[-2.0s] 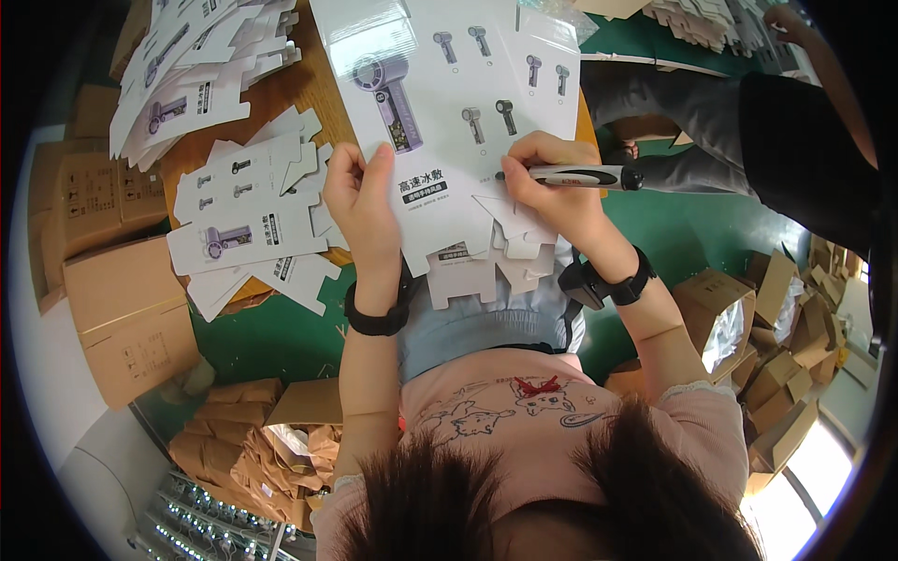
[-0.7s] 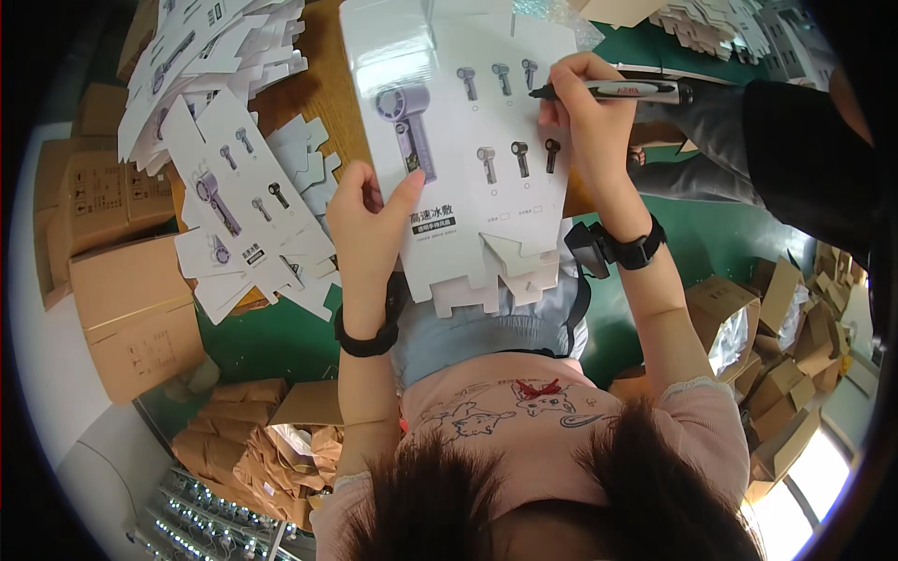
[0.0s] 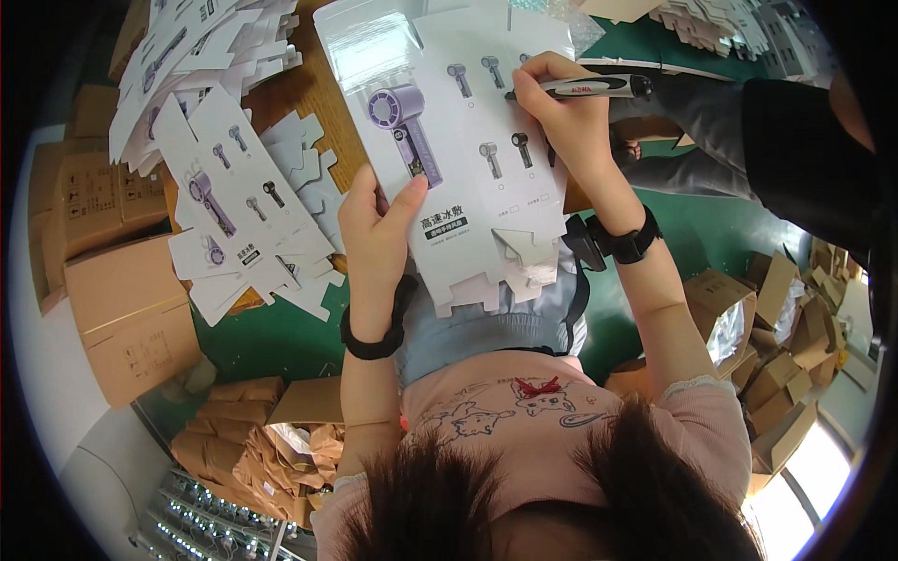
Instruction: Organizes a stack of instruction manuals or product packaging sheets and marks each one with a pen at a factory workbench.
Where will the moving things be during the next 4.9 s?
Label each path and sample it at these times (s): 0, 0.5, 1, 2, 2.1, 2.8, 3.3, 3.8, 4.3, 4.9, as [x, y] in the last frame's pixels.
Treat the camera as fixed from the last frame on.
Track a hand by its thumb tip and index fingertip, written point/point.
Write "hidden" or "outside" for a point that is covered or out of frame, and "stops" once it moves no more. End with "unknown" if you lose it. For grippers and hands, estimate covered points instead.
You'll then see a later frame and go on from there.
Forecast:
black and silver marker pen: [582, 87] [589, 199] [596, 163] [599, 164] [598, 163] [593, 166] [592, 159] [655, 183] [633, 173] [635, 173]
white flat fan packaging sheet: [460, 143] [453, 132] [452, 136] [461, 121] [459, 119] [456, 121] [456, 121] [242, 189] [240, 202] [244, 227]
left hand: [420, 177]/[409, 182] [405, 160]/[375, 190] [408, 164]/[358, 133] [388, 173]/[350, 124] [390, 172]/[354, 123] [343, 161]/[329, 126] [348, 127]/[333, 107] [188, 240]/[169, 229] [218, 241]/[195, 241] [229, 283]/[217, 281]
right hand: [519, 79]/[523, 88] [521, 190]/[532, 189] [535, 143]/[540, 150] [544, 140]/[543, 151] [543, 141]/[542, 151] [535, 144]/[535, 154] [536, 136]/[533, 145] [641, 146]/[621, 153] [613, 136]/[600, 149] [613, 136]/[602, 147]

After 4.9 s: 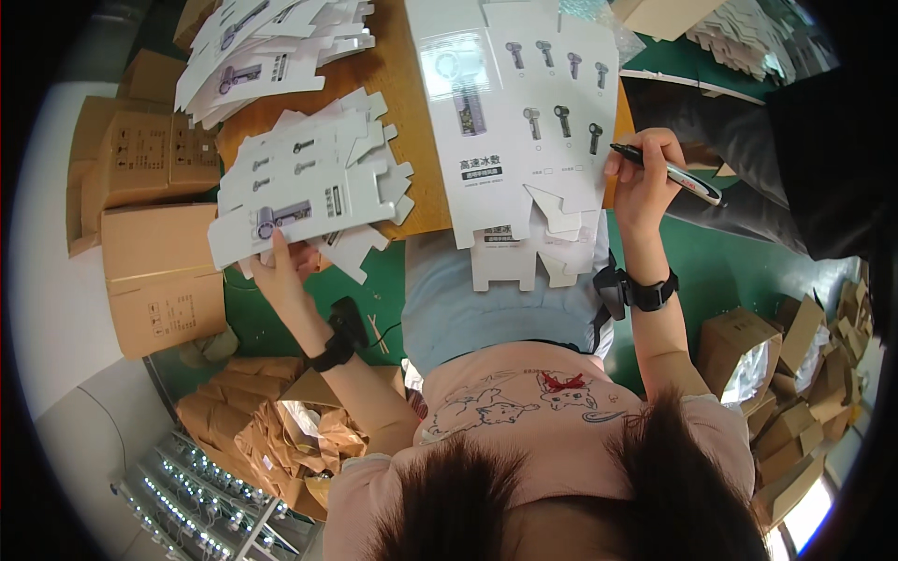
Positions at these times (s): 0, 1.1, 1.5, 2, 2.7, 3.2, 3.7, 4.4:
black and silver marker pen: [668, 173] [623, 87] [649, 140] [603, 186] [624, 112] [636, 90] [623, 92] [633, 162]
white flat fan packaging sheet: [297, 189] [319, 160] [319, 160] [319, 160] hidden hidden hidden hidden
white flat fan packaging sheet: [514, 109] [512, 132] [505, 127] [503, 125] [305, 163] stops
white flat fan packaging sheet: hidden hidden hidden hidden [542, 111] [521, 116] [506, 128] [504, 116]
left hand: [274, 239]/[262, 237] [477, 188]/[458, 191] [469, 178]/[457, 179] [470, 173]/[462, 168] [336, 197]/[327, 217] [470, 167]/[445, 174] [454, 173]/[431, 178] [453, 151]/[433, 159]
right hand: [649, 137]/[639, 147] [571, 79]/[573, 91] [593, 117]/[587, 128] [552, 174]/[559, 175] [566, 110]/[567, 117] [592, 72]/[587, 81] [569, 77]/[568, 87] [585, 137]/[585, 147]

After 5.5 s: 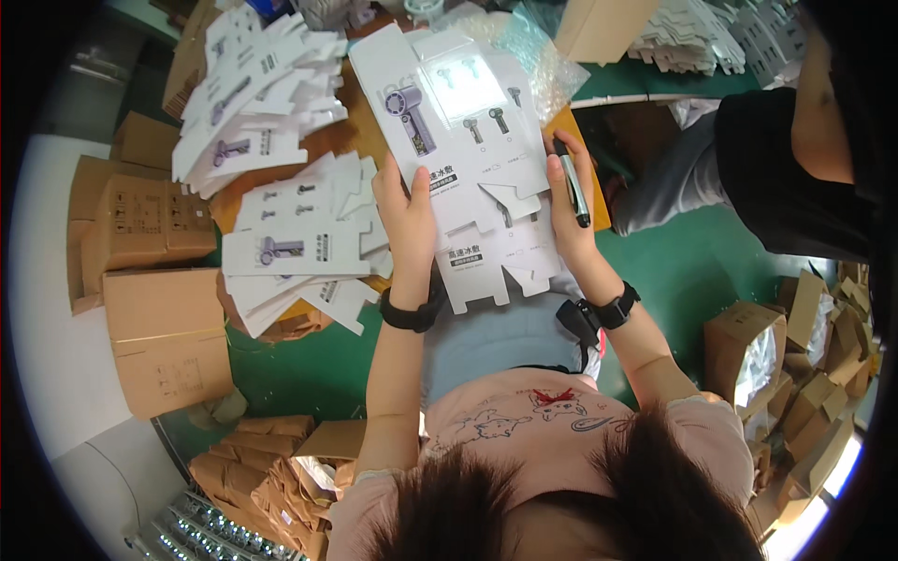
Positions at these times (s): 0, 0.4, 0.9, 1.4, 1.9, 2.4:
black and silver marker pen: [572, 182] [559, 181] [539, 193] [540, 198] [531, 201] [745, 237]
white flat fan packaging sheet: [452, 129] [453, 117] [456, 127] [446, 123] [270, 257] [286, 279]
left hand: [424, 176]/[394, 154] [426, 168]/[389, 139] [402, 140]/[378, 129] [397, 134]/[369, 104] [252, 301]/[244, 289] [263, 358]/[220, 309]
right hand: [552, 162]/[555, 139] [535, 153]/[550, 121] [519, 169]/[527, 135] [515, 176]/[522, 139] [512, 192]/[506, 150] [716, 196]/[715, 125]

